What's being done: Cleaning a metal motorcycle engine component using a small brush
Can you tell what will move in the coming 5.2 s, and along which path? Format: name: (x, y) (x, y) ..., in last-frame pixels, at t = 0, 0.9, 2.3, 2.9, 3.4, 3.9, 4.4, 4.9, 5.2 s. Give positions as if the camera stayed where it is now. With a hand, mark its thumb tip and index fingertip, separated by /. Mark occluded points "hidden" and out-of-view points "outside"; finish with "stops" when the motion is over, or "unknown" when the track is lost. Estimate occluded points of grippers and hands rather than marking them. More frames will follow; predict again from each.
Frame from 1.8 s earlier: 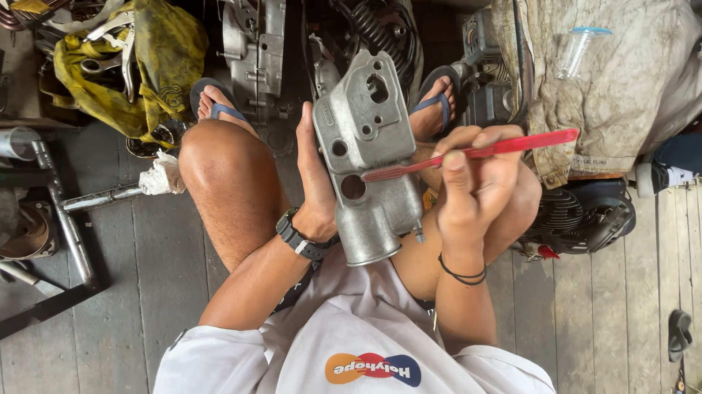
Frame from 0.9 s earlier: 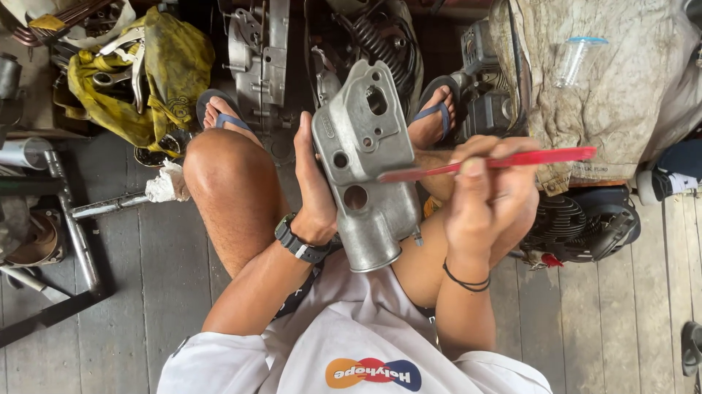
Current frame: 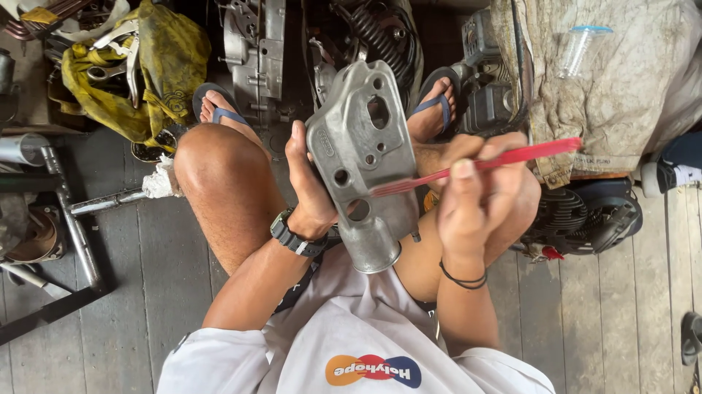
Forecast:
gray metal engine housing: (364, 162) (366, 165) (357, 176) (355, 176) (352, 178) (353, 178) (354, 183) (357, 185) (356, 198)
red toothbrush: (477, 166) (496, 163) (484, 171) (473, 175) (474, 174) (466, 176) (464, 176) (478, 172) (541, 116)
left hand: (289, 114)/(352, 119) (300, 129)/(366, 112) (299, 130)/(366, 128) (297, 120)/(358, 120) (293, 118)/(357, 126) (296, 118)/(355, 128) (299, 112)/(362, 122) (305, 122)/(362, 131) (319, 129)/(403, 156)
right hand: (463, 161)/(484, 159) (490, 159)/(506, 154) (473, 171)/(490, 165) (455, 172)/(476, 167) (455, 171)/(481, 167) (450, 173)/(473, 169) (443, 174)/(468, 168) (456, 174)/(482, 166) (483, 147)/(519, 120)

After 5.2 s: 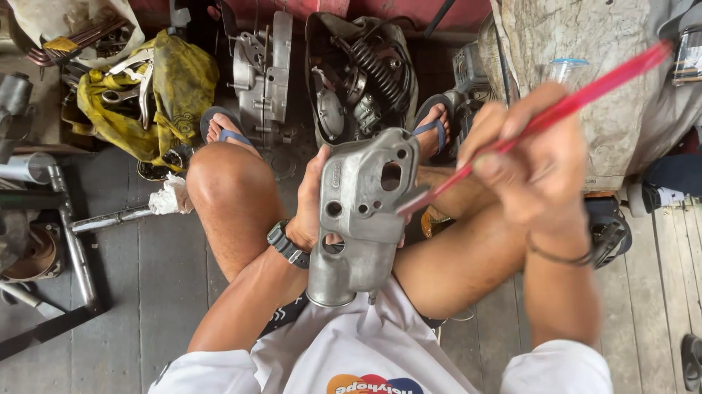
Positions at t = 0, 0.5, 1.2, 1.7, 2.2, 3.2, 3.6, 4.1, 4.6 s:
gray metal engine housing: (360, 210) (357, 221) (358, 215) (363, 216) (362, 212) (372, 196) (371, 194) (363, 189) (366, 189)
red toothbrush: (526, 131) (459, 102) (465, 117) (470, 118) (479, 112) (481, 79) (467, 90) (468, 84) (483, 74)
left hand: (326, 146)/(403, 171) (322, 159)/(382, 153) (319, 157)/(379, 160) (328, 161)/(390, 158) (324, 156)/(382, 153) (330, 166)/(385, 155) (330, 174)/(374, 163) (318, 173)/(371, 139) (320, 174)/(373, 143)
right hand: (478, 159)/(508, 135) (436, 133)/(453, 98) (439, 159)/(457, 123) (444, 156)/(458, 112) (466, 124)/(490, 91) (470, 67)/(511, 43) (422, 109)/(454, 86) (426, 102)/(458, 76) (462, 75)/(494, 48)

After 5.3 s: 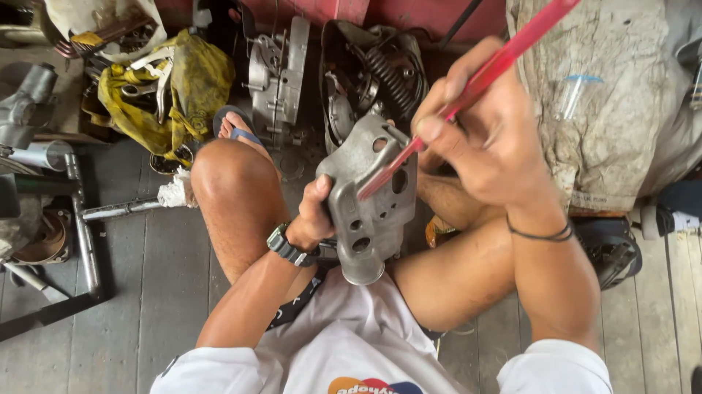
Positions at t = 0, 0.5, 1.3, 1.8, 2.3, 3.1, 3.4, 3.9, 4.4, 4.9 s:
gray metal engine housing: (369, 194) (368, 203) (369, 201) (370, 202) (368, 197) (364, 198) (369, 210) (376, 173) (385, 172) (409, 108)
red toothbrush: (466, 98) (489, 84) (470, 93) (465, 99) (485, 78) (522, 68) (470, 97) (573, 39) (568, 83) (611, 81)
left hand: (326, 177)/(381, 142) (322, 173)/(380, 160) (324, 175)/(380, 163) (327, 177)/(382, 162) (325, 175)/(382, 157) (319, 186)/(382, 134) (328, 194)/(385, 150) (371, 217)/(364, 112) (410, 221)/(363, 128) (439, 171)/(397, 91)
right hand: (423, 118)/(458, 93) (464, 94)/(493, 69) (434, 107)/(465, 83) (420, 115)/(454, 94) (447, 93)/(478, 72) (512, 58)/(537, 39) (462, 101)/(467, 57) (561, 26)/(570, 33) (548, 78)/(576, 68) (612, 68)/(634, 65)

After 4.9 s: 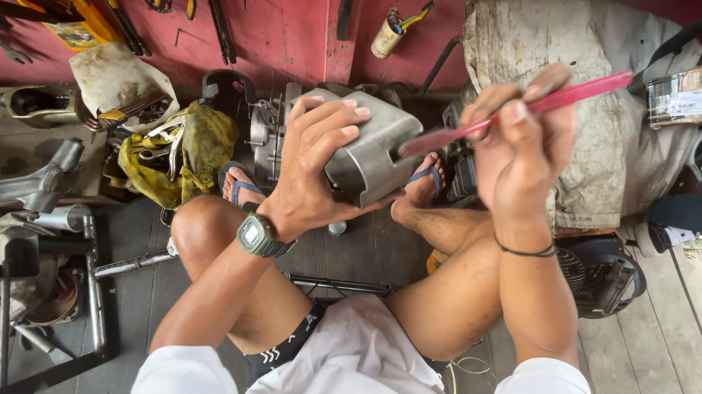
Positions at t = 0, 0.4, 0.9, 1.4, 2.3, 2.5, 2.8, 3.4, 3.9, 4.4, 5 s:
gray metal engine housing: (367, 147) (347, 151) (348, 157) (357, 161) (358, 167) (359, 169) (356, 177) (362, 181) stops
red toothbrush: (513, 114) (495, 108) (514, 110) (479, 130) (494, 124) (473, 132) (476, 133) (502, 140) (511, 143) (506, 147) (511, 141)
left hand: (402, 196)/(353, 134) (379, 208)/(322, 143) (376, 212)/(326, 153) (384, 216)/(338, 158) (385, 222)/(339, 158) (385, 225)/(338, 160) (380, 230)/(334, 162) (387, 232)/(342, 166) (389, 231)/(347, 167) (388, 235)/(344, 166) (383, 230)/(341, 164)
right hand: (510, 105)/(528, 101) (489, 100)/(506, 100) (510, 99)/(527, 101) (463, 126)/(483, 117) (477, 121)/(498, 110) (458, 128)/(475, 119) (454, 131)/(474, 123) (487, 130)/(505, 129) (495, 135)/(516, 133) (489, 139)/(513, 134) (496, 132)/(520, 131)

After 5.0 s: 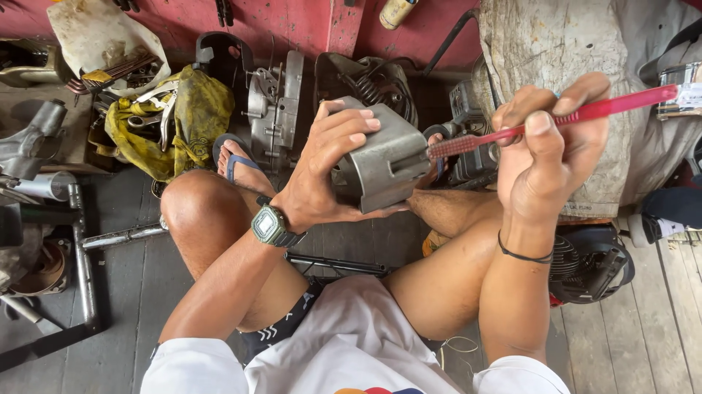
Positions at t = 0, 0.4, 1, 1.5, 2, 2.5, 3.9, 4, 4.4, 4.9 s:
red toothbrush: (550, 123) (514, 131) (521, 130) (515, 134) (549, 129) (550, 131) (566, 122) (546, 123) (560, 125) (569, 124)
left hand: (398, 213)/(362, 140) (399, 218)/(361, 137) (400, 216)/(367, 134) (395, 215)/(363, 137) (398, 215)/(358, 135) (401, 216)/(366, 136) (401, 217)/(364, 136) (401, 217)/(363, 134) (403, 217)/(374, 129) (403, 217)/(372, 125)
right hand: (535, 111)/(559, 112) (498, 132)/(525, 117) (501, 136)/(531, 120) (505, 125)/(525, 123) (535, 109)/(556, 115) (533, 117)/(556, 119) (556, 118)/(573, 111) (534, 121)/(553, 113) (546, 125)/(568, 113) (555, 123)/(580, 116)

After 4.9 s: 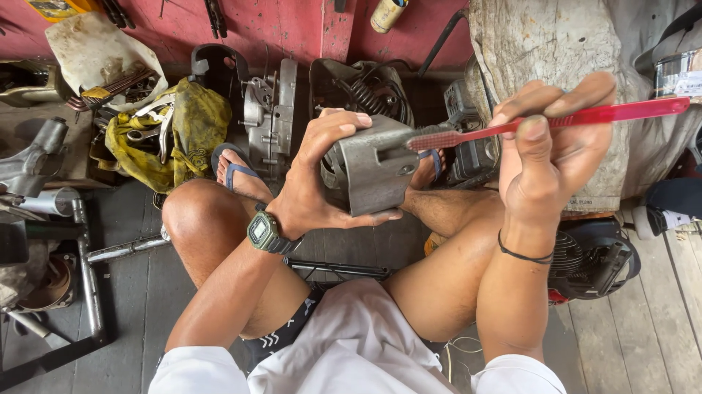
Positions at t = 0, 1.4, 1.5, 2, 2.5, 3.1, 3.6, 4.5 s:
gray metal engine housing: (373, 164) (373, 166) (374, 167) (372, 167) (380, 167) (399, 184) (387, 169) (371, 148)
red toothbrush: (547, 121) (526, 128) (499, 133) (510, 131) (494, 136) (501, 131) (498, 125) (520, 120)
left hand: (393, 219)/(355, 130) (391, 223)/(353, 137) (391, 223)/(357, 136) (393, 222)/(352, 130) (396, 220)/(364, 124) (405, 234)/(389, 141) (400, 223)/(380, 123) (392, 203)/(346, 103)
right hand: (532, 120)/(559, 113) (519, 113)/(530, 122) (492, 121)/(508, 124) (499, 118)/(515, 122) (480, 131)/(502, 127) (478, 130)/(500, 120) (465, 130)/(499, 114) (498, 111)/(528, 104)

